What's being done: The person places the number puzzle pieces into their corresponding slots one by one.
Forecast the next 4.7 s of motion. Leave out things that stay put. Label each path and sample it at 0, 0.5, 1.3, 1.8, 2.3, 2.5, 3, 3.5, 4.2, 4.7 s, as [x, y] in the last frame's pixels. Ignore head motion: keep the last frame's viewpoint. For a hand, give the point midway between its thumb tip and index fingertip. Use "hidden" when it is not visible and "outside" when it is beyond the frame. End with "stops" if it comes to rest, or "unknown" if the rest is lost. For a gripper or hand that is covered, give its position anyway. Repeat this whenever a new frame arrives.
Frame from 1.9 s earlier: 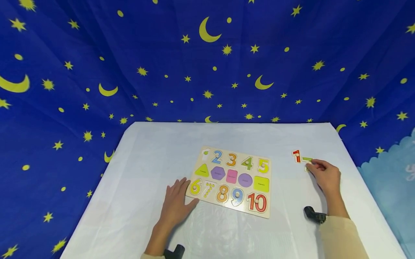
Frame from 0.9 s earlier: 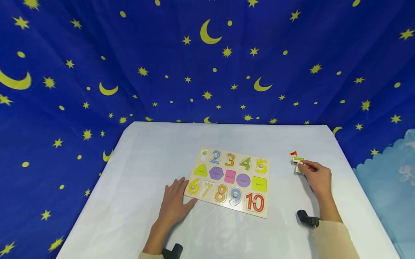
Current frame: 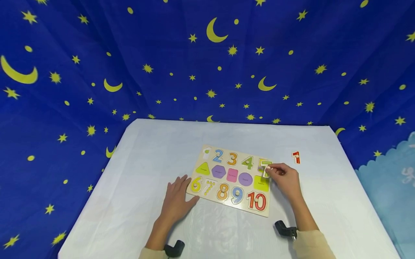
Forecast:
green number 7 puzzle piece: [266, 168] [248, 174] [222, 181] [212, 185] stops
right hand: [267, 169] [248, 174] [222, 182] [212, 185] [207, 187] [207, 187] [209, 182] [231, 172] [271, 161] [289, 157]

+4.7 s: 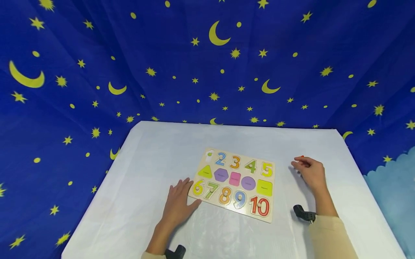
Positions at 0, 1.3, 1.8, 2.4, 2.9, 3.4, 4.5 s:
red number 1 puzzle piece: [302, 158] [301, 161] [291, 161] [268, 155] [255, 153] [234, 155] [210, 154]
right hand: [293, 161] [302, 160] [293, 159] [269, 154] [255, 151] [234, 154] [209, 153]

